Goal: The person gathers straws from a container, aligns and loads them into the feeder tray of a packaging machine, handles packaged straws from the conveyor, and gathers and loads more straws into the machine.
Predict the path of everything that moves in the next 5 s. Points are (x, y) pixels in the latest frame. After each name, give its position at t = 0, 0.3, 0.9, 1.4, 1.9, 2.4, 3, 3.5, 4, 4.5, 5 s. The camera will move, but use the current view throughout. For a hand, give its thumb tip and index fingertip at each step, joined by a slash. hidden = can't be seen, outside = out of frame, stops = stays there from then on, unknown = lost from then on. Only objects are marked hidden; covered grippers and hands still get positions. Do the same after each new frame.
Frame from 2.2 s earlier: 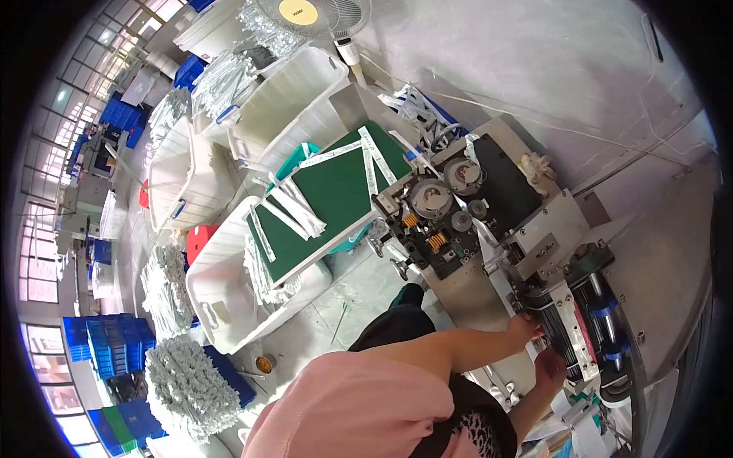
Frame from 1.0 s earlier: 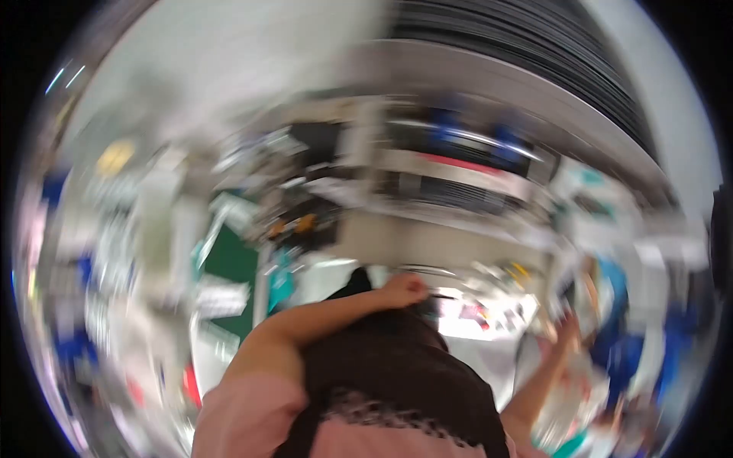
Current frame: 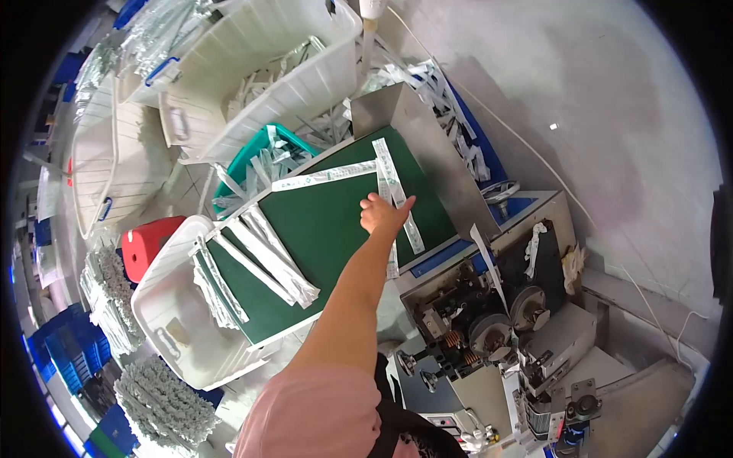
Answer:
bunch of white paper straw wrappers: (388, 185) (389, 193) (332, 174) (323, 169) (397, 230) (485, 436) (460, 448) outside outside outside outside
left hand: (411, 203)/(371, 204) (402, 202)/(377, 199) (344, 181)/(328, 159) (331, 169)/(324, 163) (406, 242)/(411, 243) (485, 454)/(472, 454) (454, 456)/(458, 446) outside outside outside outside
right hand: (406, 429)/(406, 424) (405, 424)/(405, 418) (398, 410)/(398, 402) (389, 400)/(390, 396) (402, 397)/(405, 389) (445, 452)/(442, 437) outside outside outside outside outside/(481, 456)

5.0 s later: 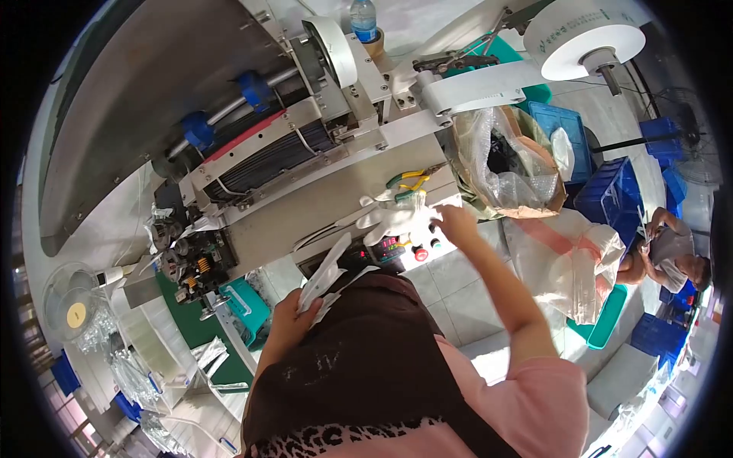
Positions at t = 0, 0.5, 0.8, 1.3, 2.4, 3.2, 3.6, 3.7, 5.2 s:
bunch of white paper straw wrappers: (324, 279) (326, 281) (324, 279) (323, 280) (300, 282) (176, 309) (174, 290) (174, 290) (206, 348)
left hand: (320, 300)/(313, 297) (318, 303)/(313, 293) (317, 303)/(313, 292) (314, 302)/(310, 296) (298, 299)/(299, 285) (176, 309)/(179, 309) (181, 306)/(169, 297) (179, 304)/(166, 292) (209, 349)/(208, 346)
right hand: (436, 216)/(439, 207) (444, 220)/(451, 226) (429, 233)/(437, 231) (413, 235)/(419, 224) (289, 303)/(295, 265) (246, 338)/(254, 329) (278, 343)/(285, 334) (282, 345)/(290, 336) (240, 330)/(242, 320)

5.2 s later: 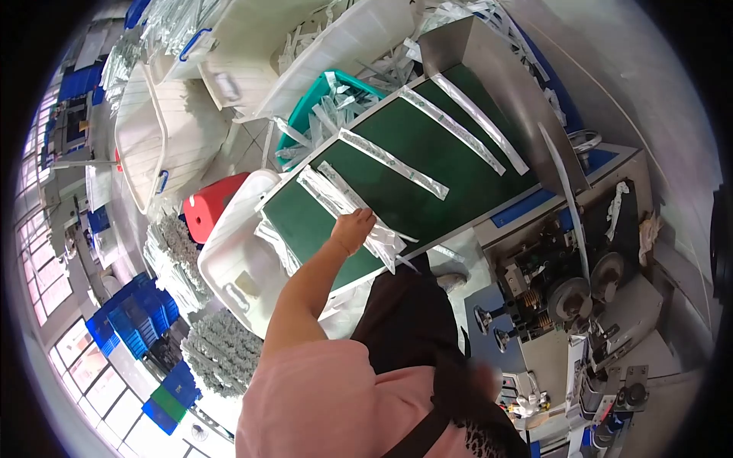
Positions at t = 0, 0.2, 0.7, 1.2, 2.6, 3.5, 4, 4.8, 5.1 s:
bunch of white paper straw wrappers: (374, 234) (391, 259) (501, 335) (499, 400) outside outside outside hidden hidden
left hand: (367, 229)/(371, 222) (377, 252)/(382, 242) (467, 334)/(470, 321) (485, 407)/(509, 390) outside outside (462, 456)/(467, 451) stops
right hand: (472, 374)/(479, 363) (475, 374)/(482, 363) (467, 403)/(504, 400) (471, 397)/(527, 378) (441, 455)/(441, 451) outside outside (467, 454)/(469, 452) (465, 453)/(466, 451)

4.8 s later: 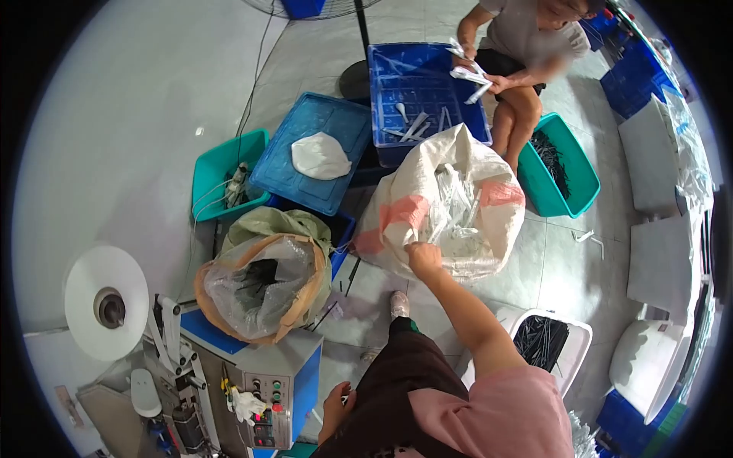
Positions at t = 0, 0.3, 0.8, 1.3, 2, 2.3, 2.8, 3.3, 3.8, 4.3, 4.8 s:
left hand: (353, 392)/(347, 384) (345, 399)/(339, 390) (333, 435)/(328, 427) outside/(333, 457) outside outside outside outside outside outside outside
right hand: (414, 256)/(408, 254) (416, 262)/(413, 260) (388, 331)/(382, 318) (331, 416)/(331, 409) (287, 408)/(289, 401) (300, 408)/(301, 401) (322, 443)/(325, 437) (340, 454)/(343, 448) (391, 446)/(396, 442) (395, 453)/(400, 450) (420, 452)/(423, 449)

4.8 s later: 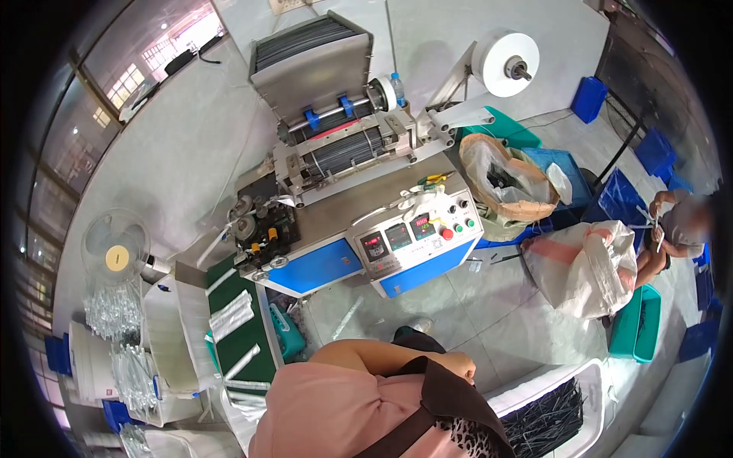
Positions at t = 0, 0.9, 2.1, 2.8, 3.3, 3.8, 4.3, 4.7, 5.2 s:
bundle of black straws: hidden (548, 438) (548, 438) (550, 433) (553, 429) (555, 420) (573, 416) (581, 421) (501, 455)
left hand: (471, 384)/(467, 378) (494, 405)/(499, 400) (542, 429)/(537, 419) (562, 434)/(557, 417) (569, 430)/(560, 427) (569, 420)/(561, 419) (578, 419)/(573, 418) (582, 426)/(577, 421) outside
right hand: (478, 397)/(477, 400) (426, 452)/(422, 453) (537, 453)/outside (563, 438)/(551, 444) (566, 432)/(558, 437) (566, 422)/(564, 430) (578, 426)/(581, 431) (582, 433)/(580, 440) outside

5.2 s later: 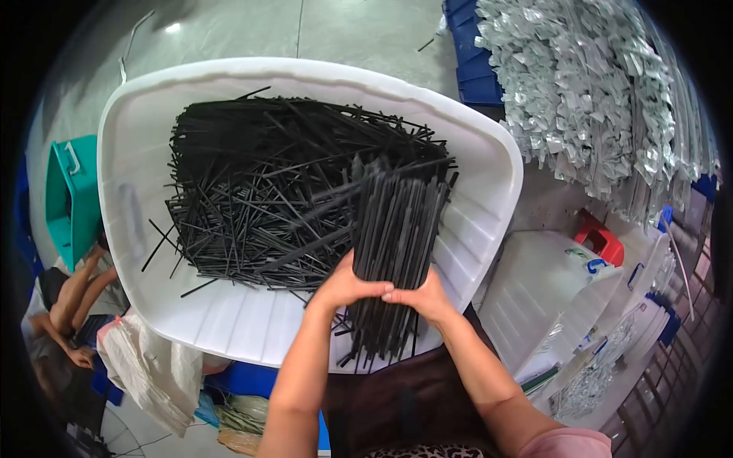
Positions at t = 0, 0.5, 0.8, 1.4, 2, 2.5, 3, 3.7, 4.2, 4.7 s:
bundle of black straws: (392, 259) (392, 219) (325, 216) (349, 252) (356, 298) (348, 259) (359, 173) (391, 327) hidden outside
left hand: (390, 286)/(386, 250) (379, 254)/(378, 212) (314, 256)/(318, 216) (341, 296)/(341, 253) (355, 322)/(348, 300) (345, 286)/(341, 252) (363, 188)/(353, 172) (398, 348)/(381, 306) outside outside
right hand: (388, 295)/(401, 250) (378, 262)/(399, 205) (315, 264)/(337, 206) (339, 294)/(350, 252) (354, 330)/(365, 289) (333, 305)/(343, 264) (348, 208)/(360, 177) (380, 360)/(394, 307) unknown

